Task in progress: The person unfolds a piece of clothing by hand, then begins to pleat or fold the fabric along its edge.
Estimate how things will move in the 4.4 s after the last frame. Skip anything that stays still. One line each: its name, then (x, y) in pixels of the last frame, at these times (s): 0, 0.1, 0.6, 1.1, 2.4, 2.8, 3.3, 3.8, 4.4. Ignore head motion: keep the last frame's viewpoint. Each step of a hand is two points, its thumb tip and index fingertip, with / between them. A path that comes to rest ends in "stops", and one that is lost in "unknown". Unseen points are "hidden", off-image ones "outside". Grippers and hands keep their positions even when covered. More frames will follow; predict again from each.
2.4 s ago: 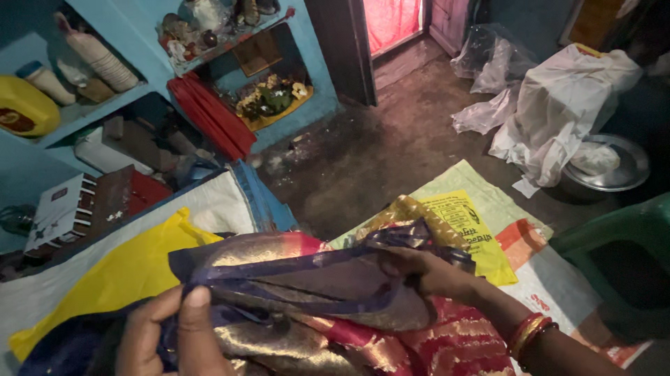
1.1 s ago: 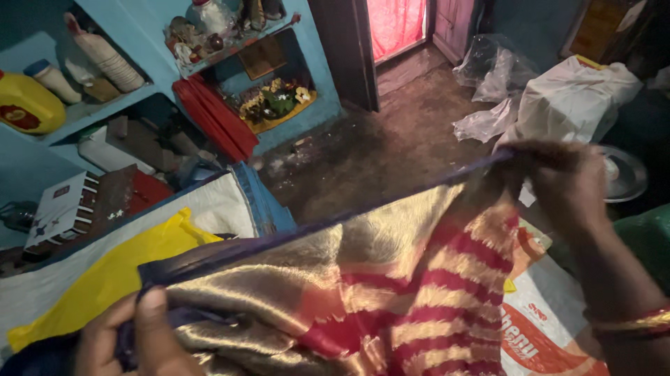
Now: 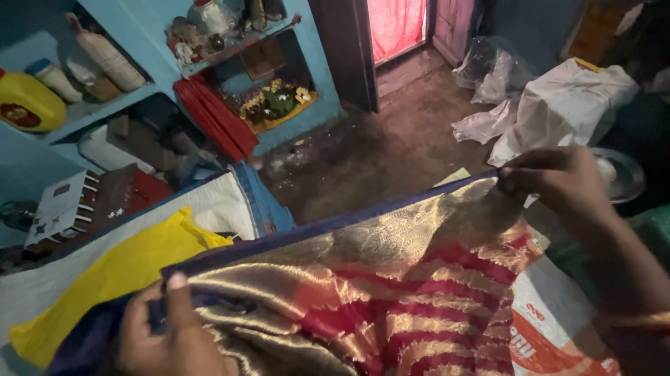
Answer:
red and gold saree with navy border: (351, 301) (353, 302) (387, 285) (398, 297) (373, 294) (353, 293) (336, 290) stops
left hand: (179, 281)/(175, 279) (188, 271)/(185, 269) (328, 224)/(312, 230) (376, 269)/(382, 224) (345, 272)/(348, 252) (293, 261)/(290, 249) (258, 253)/(253, 244) (268, 255)/(265, 246) (258, 258)/(252, 250)
right hand: (509, 175)/(505, 170) (498, 178)/(496, 178) (434, 203)/(429, 205) (403, 254)/(389, 237) (405, 289)/(394, 274) (433, 249)/(431, 234) (441, 236)/(446, 223) (430, 257)/(425, 238) (450, 238)/(453, 228)

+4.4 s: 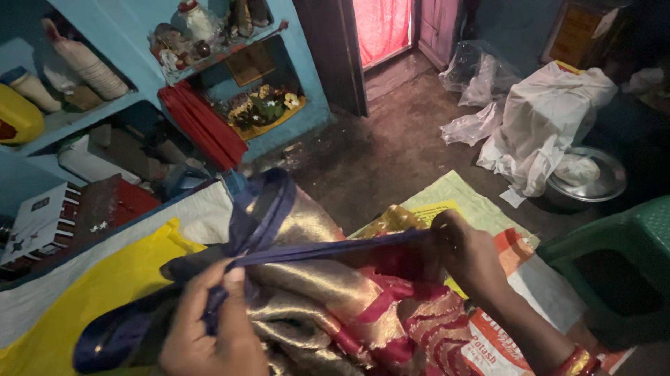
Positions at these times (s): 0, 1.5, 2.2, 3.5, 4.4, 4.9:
red and gold saree with navy border: (319, 298) (313, 299) (307, 298) (321, 271) (297, 290) (293, 298)
left hand: (237, 273)/(232, 265) (232, 278)/(231, 271) (229, 265)/(225, 258) (170, 273)/(164, 276) (168, 282)/(163, 286) (160, 284)/(156, 287)
right hand: (433, 239)/(436, 229) (420, 272)/(421, 257) (422, 264)/(420, 255) (476, 164)/(471, 157) (439, 255)/(433, 248) (433, 264)/(424, 249)

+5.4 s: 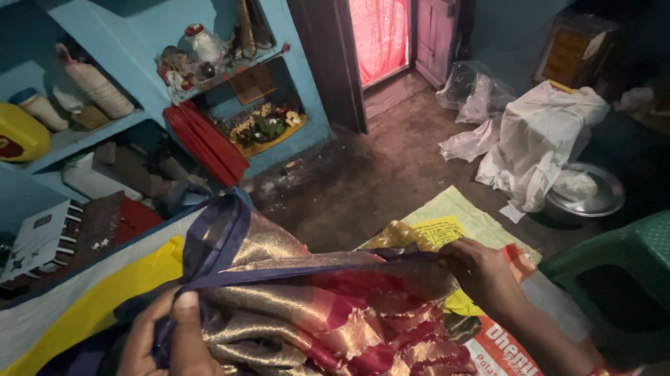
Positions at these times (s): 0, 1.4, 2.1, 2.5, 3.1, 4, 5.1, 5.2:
red and gold saree with navy border: (309, 313) (331, 302) (377, 321) (378, 325) (380, 330) (324, 293) (311, 289) (312, 295)
left hand: (193, 293)/(186, 289) (215, 286)/(214, 284) (367, 295)/(358, 279) (351, 312)/(360, 283) (359, 305)/(357, 299) (266, 270)/(262, 262) (271, 257)/(263, 253) (276, 255)/(270, 251)
right hand: (446, 266)/(443, 256) (499, 207)/(498, 198) (390, 290)/(381, 278) (381, 298)/(371, 288) (387, 308)/(376, 295) (423, 286)/(422, 267) (389, 321)/(367, 294) (389, 312)/(367, 285)

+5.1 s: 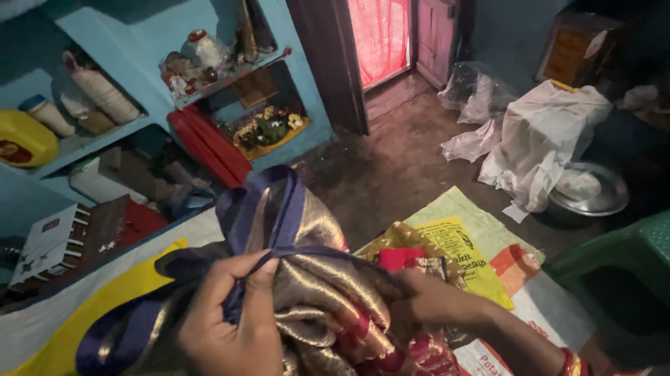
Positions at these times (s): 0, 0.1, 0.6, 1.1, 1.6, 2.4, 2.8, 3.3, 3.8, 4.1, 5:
red and gold saree with navy border: (309, 292) (311, 298) (311, 304) (303, 313) (311, 314) (320, 314) (311, 313) (312, 310) (309, 312) (306, 314) (330, 264)
left hand: (268, 262)/(261, 259) (273, 260)/(267, 257) (271, 262)/(265, 262) (262, 284)/(252, 283) (271, 292)/(263, 288) (286, 309)/(281, 301) (271, 310)/(266, 306) (273, 309)/(271, 307) (272, 323)/(271, 315) (268, 324)/(262, 317) (205, 262)/(195, 266)
right hand: (387, 321)/(365, 296) (386, 312)/(365, 286) (397, 298)/(381, 263) (400, 313)/(404, 260) (416, 305)/(403, 259) (397, 292)/(382, 270) (389, 249)/(384, 231) (403, 254)/(400, 243) (373, 273)/(378, 265) (377, 276)/(387, 275) (482, 130)/(470, 120)

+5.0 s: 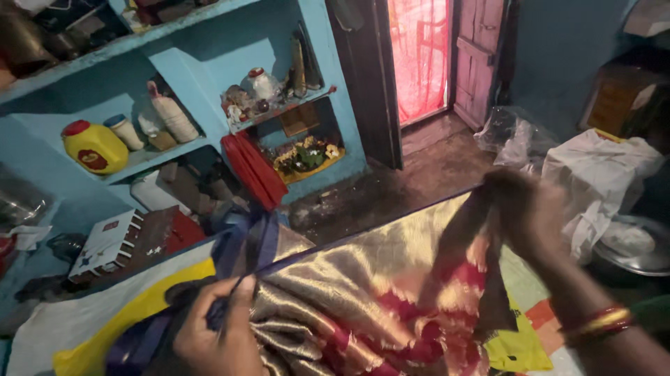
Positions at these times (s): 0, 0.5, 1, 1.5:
red and gold saree with navy border: (356, 298) (384, 289) (384, 302) (385, 311)
left hand: (245, 286)/(235, 289) (239, 265)/(229, 271) (231, 284)/(225, 295) (236, 289)/(230, 303)
right hand: (504, 178)/(492, 169) (558, 113)/(549, 110) (580, 154)/(574, 137) (586, 166)/(578, 155)

